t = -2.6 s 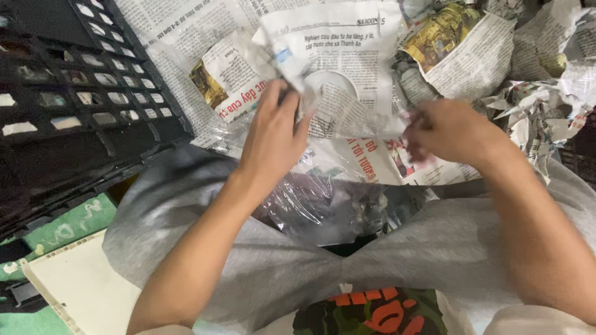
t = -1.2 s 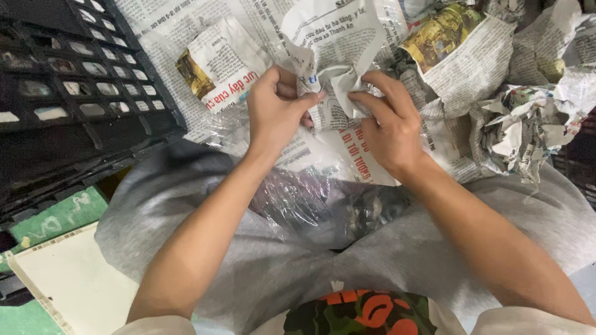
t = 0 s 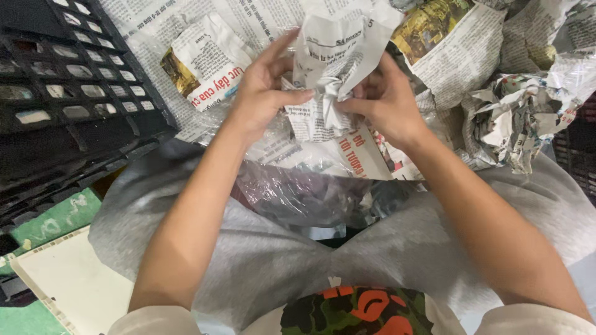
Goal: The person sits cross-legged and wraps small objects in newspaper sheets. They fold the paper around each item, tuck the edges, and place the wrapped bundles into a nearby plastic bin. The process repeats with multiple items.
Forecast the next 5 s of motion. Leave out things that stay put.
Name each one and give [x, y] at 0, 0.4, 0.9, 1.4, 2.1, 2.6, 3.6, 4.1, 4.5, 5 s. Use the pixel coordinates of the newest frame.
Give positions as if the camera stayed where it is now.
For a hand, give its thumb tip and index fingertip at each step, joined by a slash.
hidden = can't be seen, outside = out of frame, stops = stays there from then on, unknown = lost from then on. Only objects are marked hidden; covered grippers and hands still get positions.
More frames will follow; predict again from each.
newspaper wrapper with black headline: [335, 74] [329, 96] [320, 104] [315, 104] [324, 102] [330, 98] [361, 99] [366, 92] [435, 55] [451, 46]
left hand: [308, 100]/[298, 43] [295, 98]/[313, 95] [299, 146]/[319, 96] [321, 133]/[315, 114] [306, 145]/[315, 122] [310, 131]/[313, 124] [349, 61]/[346, 77] [338, 52]/[343, 95] [375, 55]/[370, 37] [396, 126]/[426, 89]
right hand: [342, 107]/[352, 62] [348, 111]/[336, 91] [350, 118]/[334, 104] [331, 149]/[321, 114] [334, 130]/[321, 111] [343, 129]/[328, 105] [367, 64]/[365, 93] [367, 55]/[367, 75] [473, 53]/[462, 46] [481, 18]/[472, 21]

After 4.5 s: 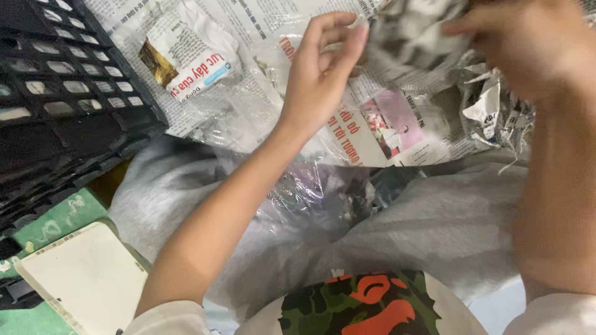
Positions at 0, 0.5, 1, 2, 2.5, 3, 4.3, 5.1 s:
newspaper wrapper with black headline: [417, 35] [434, 25] [431, 16] outside stops
newspaper sheet with blue panel and red headline: [188, 54] [188, 54] [188, 54] [188, 54] [195, 51] [243, 9] [313, 38] [311, 39]
left hand: [358, 40]/[355, 24] [387, 115]/[415, 74] [359, 122]/[385, 92] [284, 85]/[292, 44] [236, 73]/[220, 20] [240, 8]/outside [285, 59]/[292, 8] [260, 31]/[285, 38]
right hand: [460, 35]/[449, 28] outside/[458, 2] unknown

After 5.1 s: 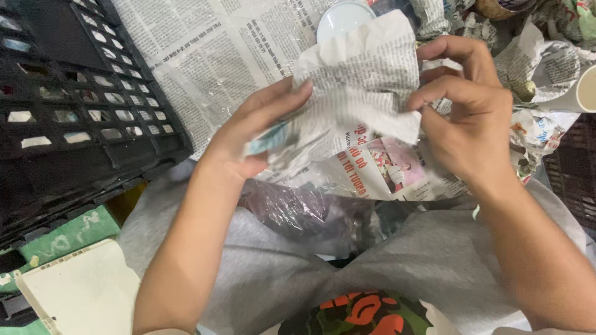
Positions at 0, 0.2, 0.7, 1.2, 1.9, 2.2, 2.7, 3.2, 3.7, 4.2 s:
newspaper sheet with blue panel and red headline: [340, 98] [336, 118] [297, 86] [324, 91] [301, 95] [297, 87] [288, 94] [292, 99] [292, 97] [296, 93]
small white dish with blue rim: [346, 25] [346, 25] [346, 25] [346, 25] [346, 25] [346, 25] [346, 25] [346, 25] [365, 35] [303, 94]
left hand: [294, 86]/[309, 88] [286, 92]/[282, 69] [284, 73]/[269, 58] [325, 88]/[314, 69] [203, 103]/[179, 48] [280, 101]/[267, 50] [340, 148]/[330, 98] [339, 151]/[335, 104] [341, 154]/[340, 112] [292, 169]/[288, 161]
right hand: [422, 108]/[408, 106] [421, 118]/[407, 127] [385, 117]/[382, 102] [333, 142]/[342, 88] [388, 92]/[395, 67] [366, 93]/[379, 76] [355, 90]/[355, 56] [365, 56]/[362, 51] [406, 62]/[407, 31] [335, 92]/[323, 88]

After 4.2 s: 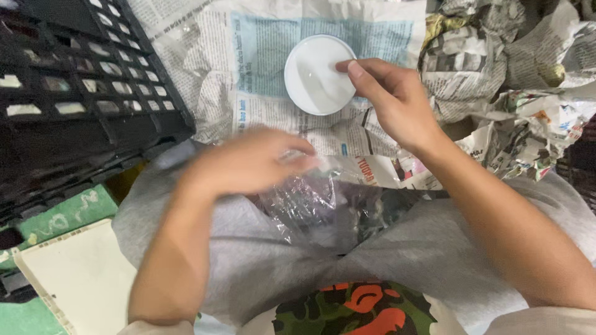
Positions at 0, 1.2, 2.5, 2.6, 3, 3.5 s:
newspaper sheet with blue panel and red headline: [312, 74] [352, 74] [343, 62] [344, 61] [342, 80] [355, 77]
small white dish with blue rim: [321, 74] [335, 88] [326, 99] [325, 100] [330, 92] [336, 93]
left hand: [303, 155]/[298, 147] [307, 111]/[331, 60] [319, 98]/[317, 74] [318, 101]/[315, 74] [305, 137]/[309, 101] [318, 120]/[281, 68]
right hand: [354, 74]/[341, 70] [370, 65]/[358, 74] [397, 114]/[406, 101] [391, 103]/[404, 95] [409, 97]/[395, 90] [358, 87]/[366, 73]

